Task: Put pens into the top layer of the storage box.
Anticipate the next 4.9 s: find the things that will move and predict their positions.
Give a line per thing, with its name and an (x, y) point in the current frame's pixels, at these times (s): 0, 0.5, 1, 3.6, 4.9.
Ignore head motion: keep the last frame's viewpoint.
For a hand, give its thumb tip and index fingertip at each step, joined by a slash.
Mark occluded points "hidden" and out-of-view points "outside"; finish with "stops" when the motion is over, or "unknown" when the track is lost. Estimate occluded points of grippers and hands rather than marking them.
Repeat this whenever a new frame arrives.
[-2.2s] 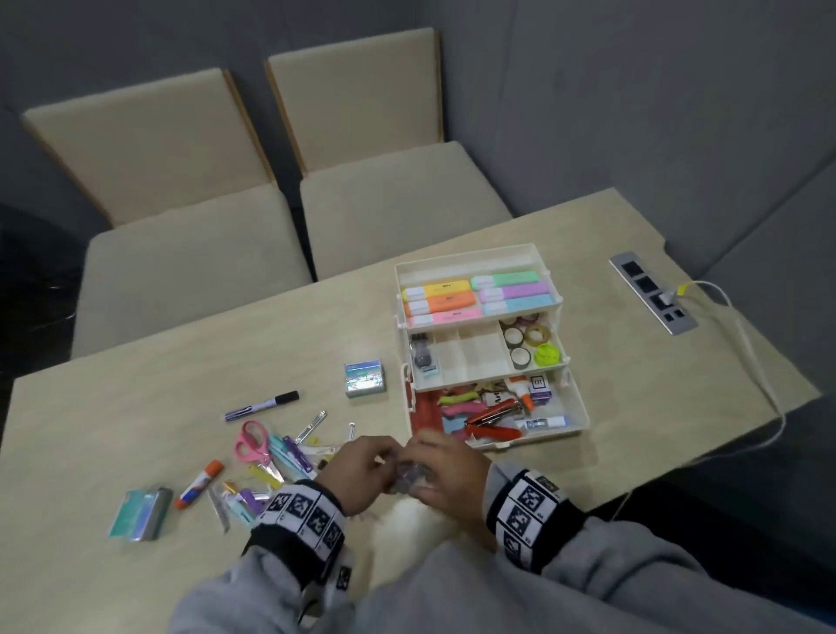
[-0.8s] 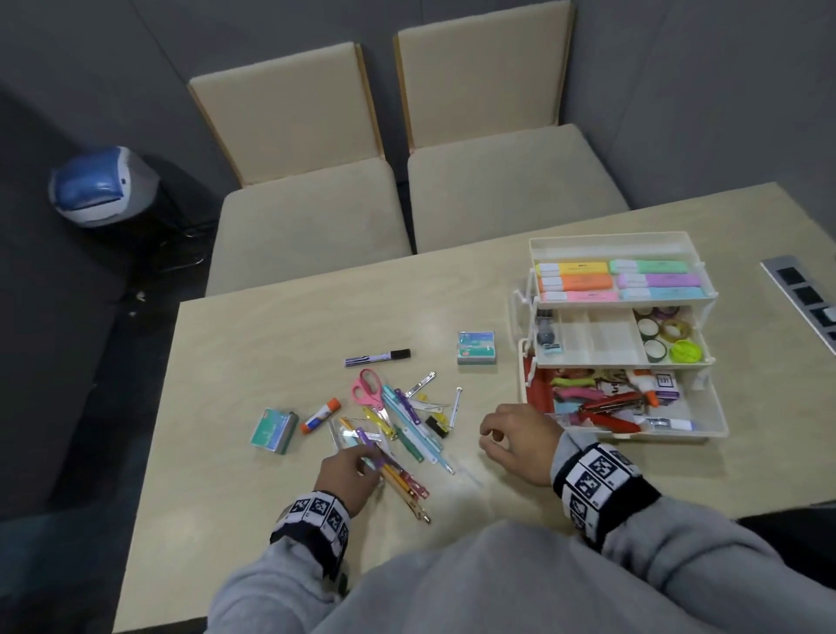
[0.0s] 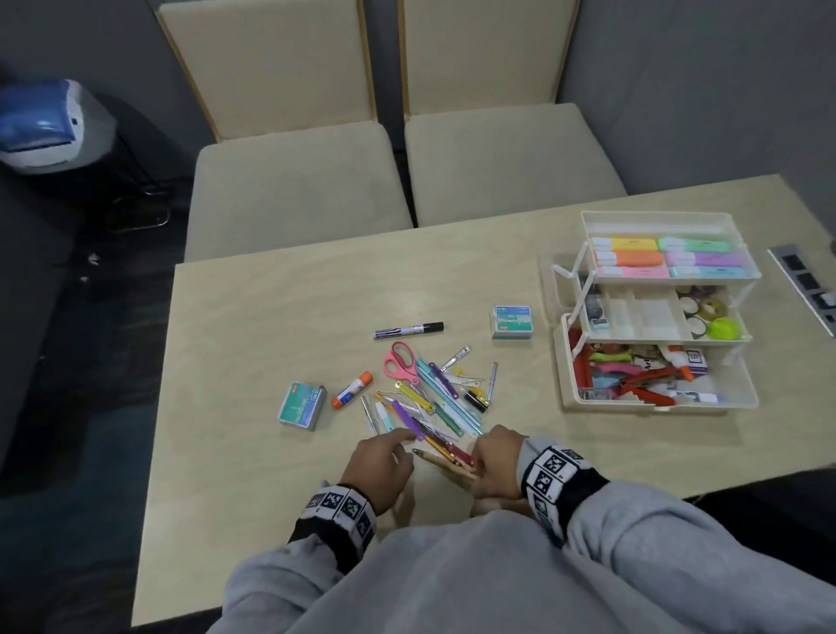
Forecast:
tan wooden pen: (445, 464) (498, 409) hidden hidden (677, 224)
orange pencil: (425, 438) (425, 438) hidden (642, 229) (682, 220)
pale mint pen: (384, 417) (384, 417) (384, 417) (384, 417) (392, 436)
left hand: (407, 452)/(419, 438) (470, 405)/(477, 401) unknown
right hand: (476, 493)/(493, 482) (527, 431)/(518, 417) unknown

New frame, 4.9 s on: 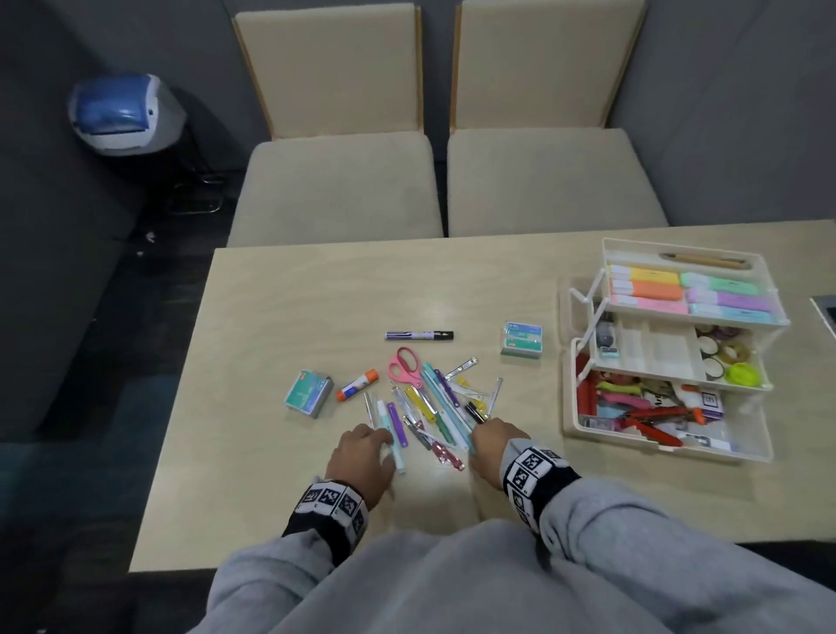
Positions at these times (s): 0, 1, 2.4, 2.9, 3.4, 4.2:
thin light blue pen: (448, 408) hidden (688, 262) stops
pale mint pen: (389, 434) hidden (586, 331) (714, 248) (654, 255) (654, 255)

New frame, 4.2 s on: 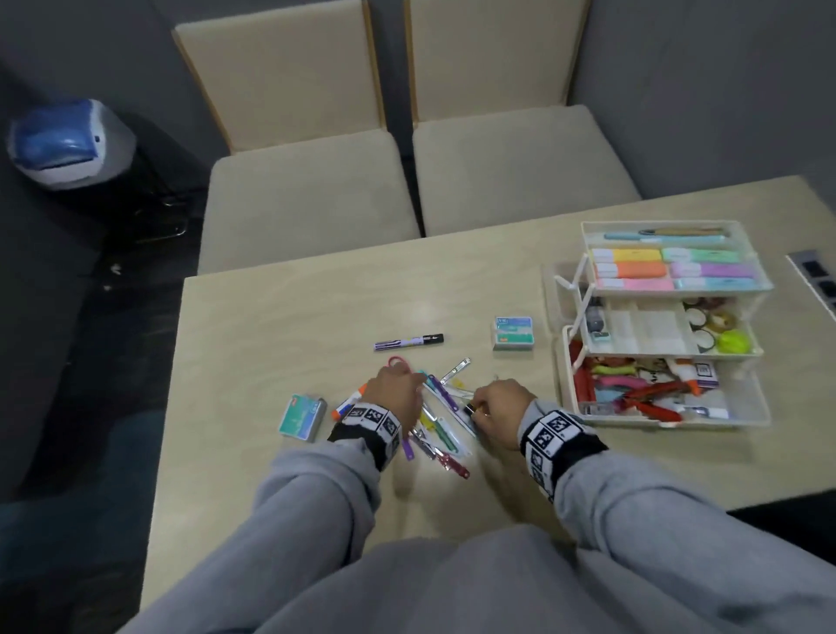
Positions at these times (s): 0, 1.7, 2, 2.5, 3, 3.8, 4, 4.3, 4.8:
white pen with teal cap: (451, 407) (626, 333) (628, 300) (631, 263) (633, 238) stops
marker with black cap: (409, 341) (421, 340) hidden hidden hidden (664, 235) (658, 236) (665, 233) (692, 233)
left hand: (417, 390)/(424, 381) (409, 371)/(416, 349) unknown
right hand: (475, 414)/(479, 416) (646, 368)/(639, 357) unknown

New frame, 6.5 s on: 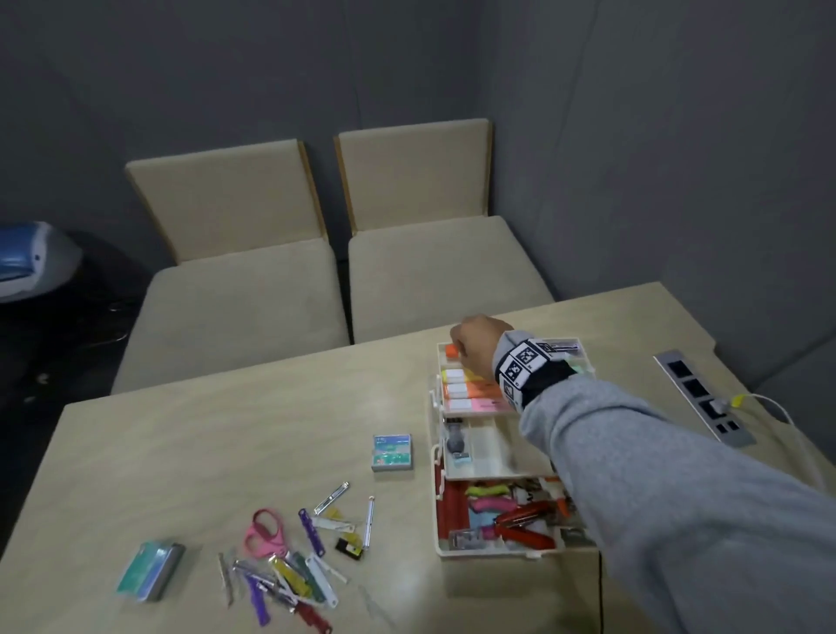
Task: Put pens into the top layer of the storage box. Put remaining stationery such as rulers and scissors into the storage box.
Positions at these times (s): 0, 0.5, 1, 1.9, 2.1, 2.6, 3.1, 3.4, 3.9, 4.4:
small black lead case: (349, 548) (349, 548) (340, 544) (374, 480) (429, 423) (459, 358) (468, 358) (464, 360) (458, 367) hidden
right hand: (470, 347)/(464, 354) (464, 356)/(447, 356) (344, 547)/(351, 543) (379, 499)/(370, 477) (441, 432)/(432, 413) (475, 360)/(456, 352) (492, 361)/(469, 353) (479, 365)/(466, 351) (368, 539)/(372, 520) (370, 620)/(385, 611)

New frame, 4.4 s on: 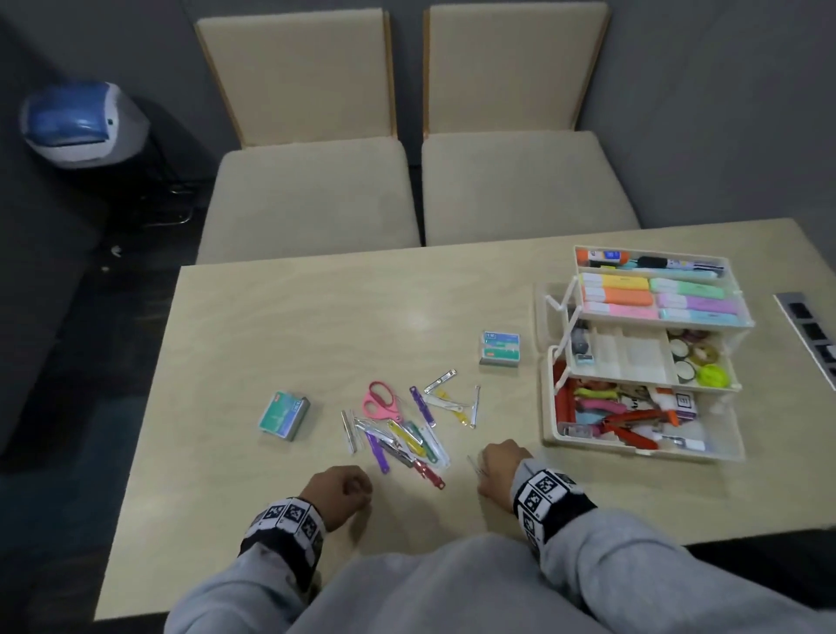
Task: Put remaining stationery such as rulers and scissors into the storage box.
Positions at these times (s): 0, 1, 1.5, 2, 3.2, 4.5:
silver metal fastener strip: (475, 405) (475, 395) (485, 414) (488, 420) (489, 438) (537, 463)
white fastener strip: (435, 444) (435, 444) (435, 444) (440, 451) (445, 457) (497, 439)
left hand: (365, 500)/(370, 497) (356, 495)/(366, 493) (421, 428)/(434, 419) (428, 444)/(435, 439) (435, 445)/(453, 443) (474, 443)/(469, 452)
right hand: (483, 481)/(494, 477) (479, 414)/(482, 413) (491, 436)/(493, 436) (494, 436)/(500, 430) (484, 453)/(490, 425) (545, 472)/(550, 480)

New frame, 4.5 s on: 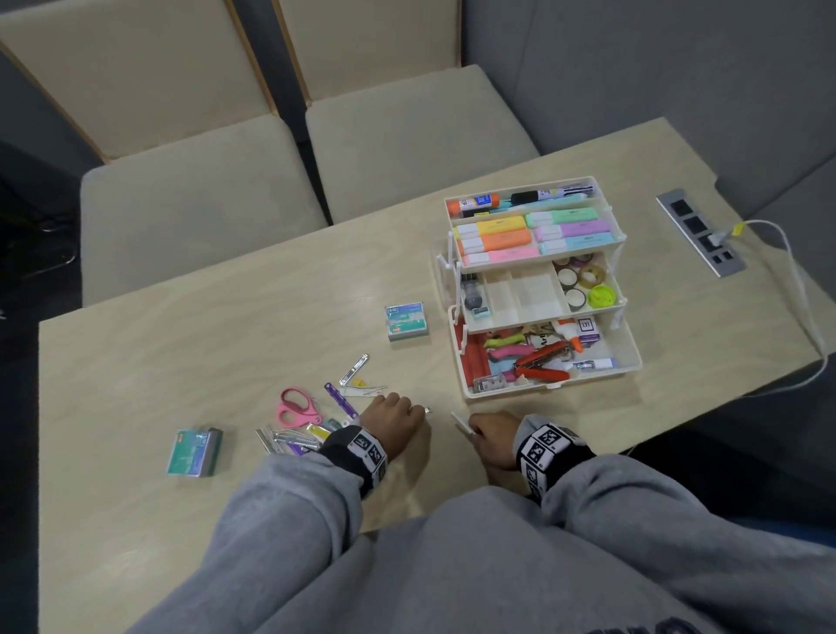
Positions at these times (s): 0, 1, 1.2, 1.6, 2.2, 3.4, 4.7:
silver metal fastener strip: (462, 424) (473, 422) (475, 424) (476, 427) (475, 425) (421, 405) (446, 378)
white fastener strip: (425, 410) hidden hidden hidden hidden (420, 414) (444, 385)
left hand: (397, 423)/(396, 432) (416, 409)/(424, 397) (422, 407)/(424, 402) (435, 402)/(432, 397) (419, 399)/(418, 396) (369, 403)/(378, 384) (424, 398)/(413, 379)
right hand: (471, 430)/(479, 435) (481, 434)/(483, 435) (482, 433)/(482, 433) (485, 432)/(486, 437) (480, 432)/(482, 437) (438, 414)/(432, 430) (456, 381)/(459, 399)

